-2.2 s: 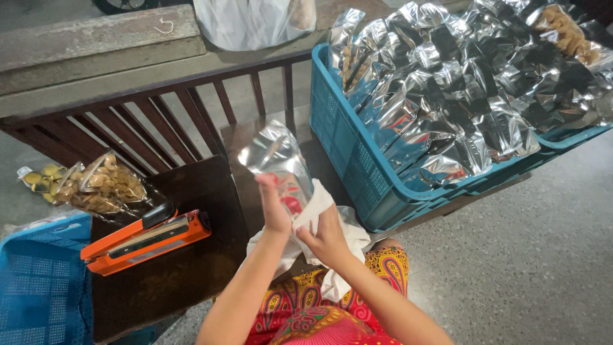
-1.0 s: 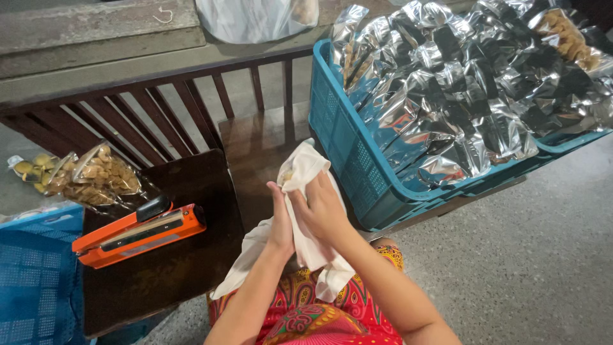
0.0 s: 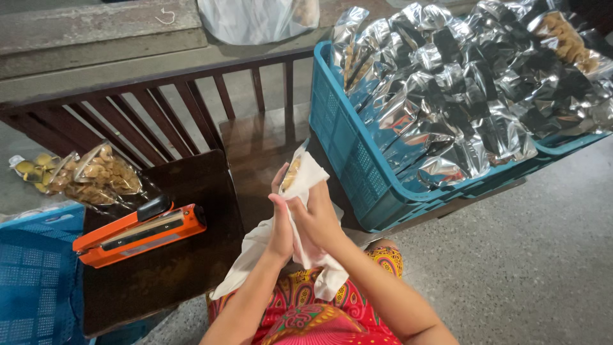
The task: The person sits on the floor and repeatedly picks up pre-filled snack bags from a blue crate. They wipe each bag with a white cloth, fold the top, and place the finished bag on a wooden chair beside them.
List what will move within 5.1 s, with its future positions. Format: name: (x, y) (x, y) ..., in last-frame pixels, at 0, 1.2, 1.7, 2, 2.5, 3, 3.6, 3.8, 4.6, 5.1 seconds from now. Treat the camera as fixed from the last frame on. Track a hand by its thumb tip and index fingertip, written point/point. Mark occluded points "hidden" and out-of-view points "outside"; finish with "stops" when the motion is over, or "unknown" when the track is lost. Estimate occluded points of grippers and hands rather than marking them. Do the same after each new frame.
clear and foil snack bag: (293, 180) (280, 185) (266, 181) (269, 178) (254, 176) (263, 174) (261, 194) (254, 192) (174, 148) (134, 162)
white cloth: (305, 222) (311, 228) (309, 236) (310, 236) (315, 246) (323, 237) (325, 256) (319, 254) (310, 227) (293, 241)
left hand: (269, 197)/(287, 168) (280, 189)/(262, 161) (250, 190)/(253, 167) (252, 185)/(247, 166) (216, 183)/(229, 155) (223, 177)/(240, 152) (220, 192)/(235, 169) (217, 191)/(234, 168) (163, 141)/(151, 134) (135, 162)/(113, 149)
right hand: (289, 197)/(300, 164) (292, 228)/(296, 194) (297, 231)/(305, 202) (299, 223)/(310, 194) (331, 204)/(319, 204) (352, 199)/(323, 199) (314, 238)/(321, 209) (314, 229)/(318, 205) (352, 194)/(350, 176) (281, 245)/(286, 230)

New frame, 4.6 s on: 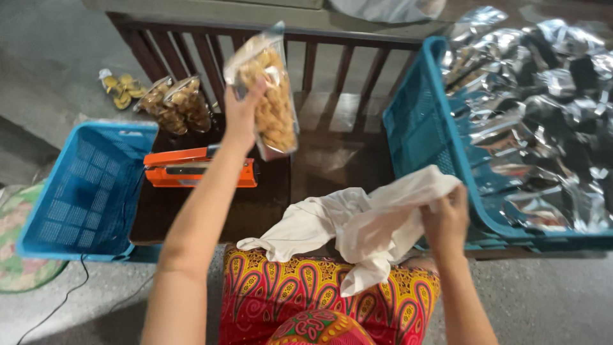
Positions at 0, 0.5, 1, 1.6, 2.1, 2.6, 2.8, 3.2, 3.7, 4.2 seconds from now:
clear and foil snack bag: (267, 96) (216, 98) (216, 106) (225, 102) stops
clear and foil snack bag: (536, 209) (536, 209) (536, 209) (536, 209) (536, 209) (536, 209) (564, 179) (565, 170) (533, 147) (438, 191)
white cloth: (364, 220) (330, 226) (327, 220) (330, 227) (411, 205) (454, 236) (467, 241) (452, 239) (451, 217) (451, 224)
left hand: (263, 85)/(249, 75) (216, 98)/(201, 79) (214, 106)/(202, 91) (258, 159)/(254, 147) (409, 176)/(418, 167) (605, 212)/(601, 198) (596, 218)/(584, 189) (576, 216)/(612, 201) (525, 127)/(538, 115) (443, 136)/(483, 126)
right hand: (422, 204)/(428, 185) (318, 226)/(327, 214) (313, 219)/(324, 210) (329, 219)/(338, 201) (465, 200)/(507, 185) (568, 225)/(551, 198) (591, 228)/(565, 193) (580, 227)/(557, 197) (561, 219)/(528, 187) (518, 195)/(522, 164)

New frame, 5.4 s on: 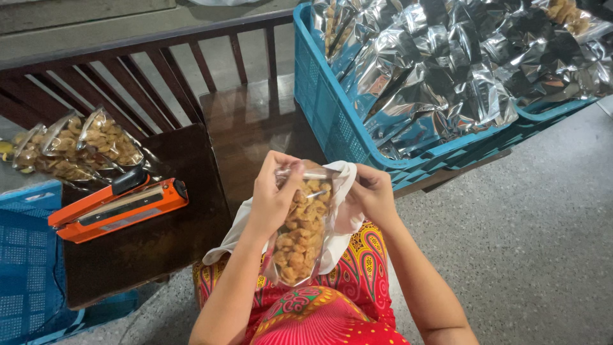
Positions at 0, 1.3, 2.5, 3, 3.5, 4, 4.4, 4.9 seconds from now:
clear and foil snack bag: (303, 225) (288, 222) (282, 228) (269, 221) (264, 222) (265, 220) (273, 218) (271, 226)
white cloth: (335, 220) (320, 217) (321, 226) (318, 225) (316, 224) (317, 224) (322, 220) (320, 232)
left hand: (300, 166)/(297, 166) (280, 181)/(295, 178) (297, 180)/(302, 176) (287, 173)/(290, 175) (276, 173)/(279, 174) (270, 162)/(275, 167) (267, 163)/(266, 172) (282, 169)/(282, 169)
right hand: (343, 178)/(337, 173) (315, 187)/(311, 179) (312, 202)/(299, 184) (310, 196)/(303, 186) (308, 196)/(303, 188) (302, 189)/(302, 182) (319, 162)/(314, 161) (290, 186)/(290, 176)

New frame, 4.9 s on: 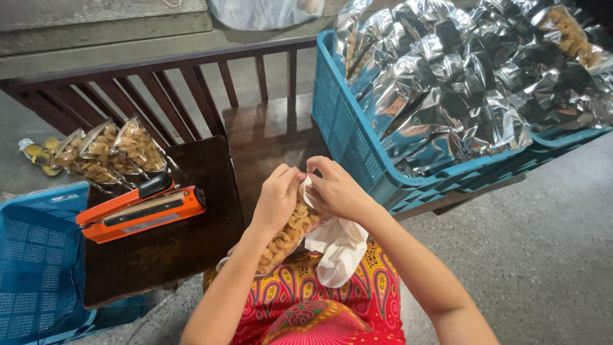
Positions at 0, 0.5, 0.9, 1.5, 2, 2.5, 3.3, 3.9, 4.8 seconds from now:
clear and foil snack bag: (287, 230) (285, 228) (284, 230) (293, 219) (300, 210) (298, 182) (294, 199) (294, 196) (299, 189)
white cloth: (335, 238) (331, 237) (333, 237) (334, 239) (330, 240) (323, 230) (323, 223) (324, 220) (325, 228)
left hand: (302, 175)/(301, 175) (293, 174)/(291, 174) (294, 173)/(294, 177) (276, 160)/(278, 166) (274, 160)/(279, 166) (308, 193)/(286, 169) (273, 193)/(297, 181) (274, 185)/(299, 176) (285, 201)/(290, 164)
right hand: (308, 191)/(309, 182) (314, 198)/(316, 189) (307, 195)/(308, 186) (332, 185)/(330, 180) (328, 185)/(319, 180) (321, 192)/(316, 194) (302, 208)/(307, 178) (298, 201)/(307, 169) (305, 193)/(302, 174)

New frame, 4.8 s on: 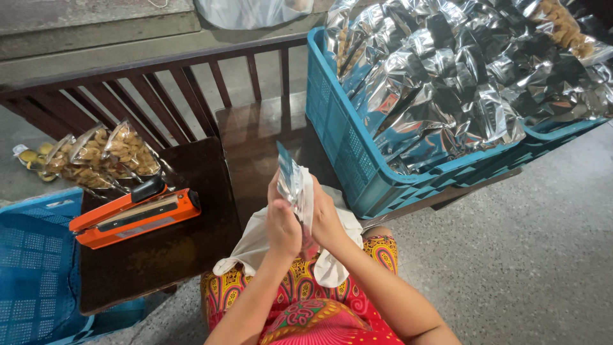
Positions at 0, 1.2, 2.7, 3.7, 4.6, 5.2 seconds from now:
clear and foil snack bag: (294, 192) (288, 181) (260, 167) (287, 185) (289, 142) (300, 138)
white cloth: (321, 230) (324, 225) (312, 233) (302, 208) (331, 214) (345, 214)
left hand: (279, 205)/(284, 167) (287, 193)/(284, 170) (201, 173)/(230, 152) (254, 184)/(296, 169) (263, 152)/(273, 128) (265, 147)/(282, 109)
right hand: (300, 195)/(297, 176) (308, 197)/(312, 169) (298, 223)/(306, 193) (280, 198)/(295, 163) (309, 193)/(324, 150) (334, 202)/(350, 158)

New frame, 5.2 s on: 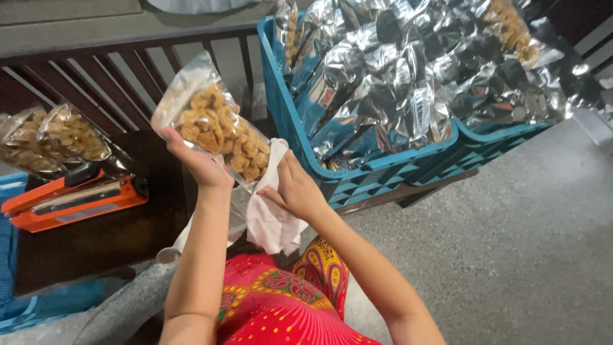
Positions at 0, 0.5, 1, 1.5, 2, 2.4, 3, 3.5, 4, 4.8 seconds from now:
clear and foil snack bag: (215, 127) (199, 158) (172, 162) (160, 147) (160, 147) (162, 140) (148, 120) (102, 124) (93, 133) (116, 118)
white cloth: (268, 206) (244, 218) (233, 221) (226, 211) (210, 217) (226, 219) (229, 213) (225, 196) (236, 187) (326, 165)
left hand: (161, 133)/(193, 95) (163, 148)/(195, 122) (134, 152)/(144, 128) (116, 158)/(130, 132) (113, 155)/(136, 128) (107, 148)/(124, 123) (124, 102)/(138, 94) (92, 119)/(87, 116) (79, 140)/(76, 128) (356, 90)/(342, 57)
right hand: (258, 193)/(277, 150) (224, 208)/(247, 164) (216, 215)/(243, 169) (230, 190)/(240, 175) (235, 196)/(231, 166) (242, 212)/(230, 189) (237, 195)/(232, 182) (246, 178)/(267, 144) (285, 153)/(301, 123) (397, 123)/(372, 108)

